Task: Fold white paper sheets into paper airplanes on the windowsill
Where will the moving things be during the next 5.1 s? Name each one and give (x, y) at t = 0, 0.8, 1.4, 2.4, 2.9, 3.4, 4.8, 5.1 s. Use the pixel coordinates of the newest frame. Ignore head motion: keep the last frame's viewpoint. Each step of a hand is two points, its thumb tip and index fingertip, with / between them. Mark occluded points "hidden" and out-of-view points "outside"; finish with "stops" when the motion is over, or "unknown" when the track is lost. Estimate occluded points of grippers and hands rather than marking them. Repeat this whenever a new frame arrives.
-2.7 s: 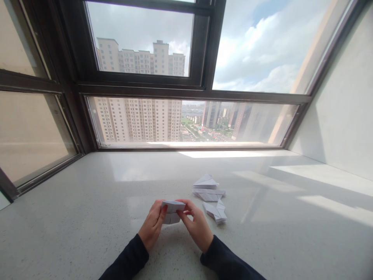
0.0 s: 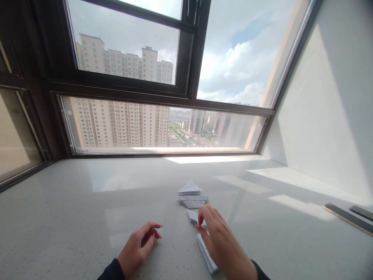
left hand: (157, 236)/(163, 230) (150, 247)/(161, 234) stops
right hand: (204, 229)/(198, 229) (146, 259)/(138, 244) (145, 259)/(138, 245) (144, 274)/(139, 244) (143, 272)/(140, 243) (142, 273)/(140, 244) (141, 275)/(140, 243) (141, 276)/(141, 244)

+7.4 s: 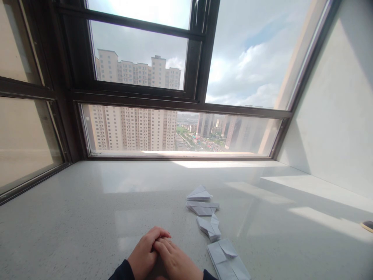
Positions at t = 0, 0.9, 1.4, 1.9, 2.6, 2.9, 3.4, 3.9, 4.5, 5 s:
white paper airplane: (199, 192) (199, 192) (199, 192) (199, 192) (199, 192) (199, 192) (197, 194) (145, 209) (140, 209) (140, 209)
long folded paper boats: (203, 208) (203, 208) (203, 208) (203, 208) (203, 208) (203, 208) (203, 208) (168, 213) (168, 213) (166, 215)
winged folded paper: (209, 226) (209, 226) (209, 226) (209, 226) (209, 226) (209, 226) (209, 226) (193, 240) (190, 264) (190, 257)
left hand: (159, 253)/(170, 241) (159, 253)/(171, 241) (159, 253)/(171, 241) (158, 252)/(170, 241) (158, 253)/(170, 241) (161, 248)/(170, 243) (159, 248)/(170, 244) (159, 245)/(171, 248) (155, 233)/(165, 236) outside/(202, 271)

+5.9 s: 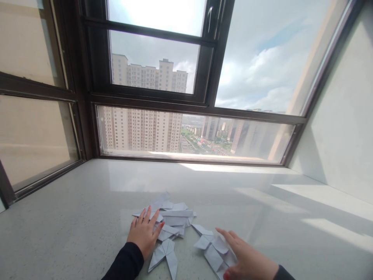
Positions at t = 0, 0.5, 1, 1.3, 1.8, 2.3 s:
stack of square folded papers: (221, 256) (179, 238) (180, 232) (181, 237) (179, 240) (180, 242)
long folded paper boats: (178, 218) (171, 204) (176, 206) (175, 205) (169, 214) (174, 212)
winged folded paper: (166, 255) (156, 257) (156, 257) (158, 261) hidden hidden
left hand: (161, 225)/(159, 213) (167, 226)/(168, 211) (160, 225)/(160, 209) (171, 234)/(171, 211) (177, 242)/(171, 212) (175, 248)/(172, 219)
right hand: (233, 279)/(218, 231) (183, 225)/(182, 206) (177, 243)/(176, 224) (178, 209)/(177, 200) (166, 197)/(165, 198) (176, 194)/(174, 196)

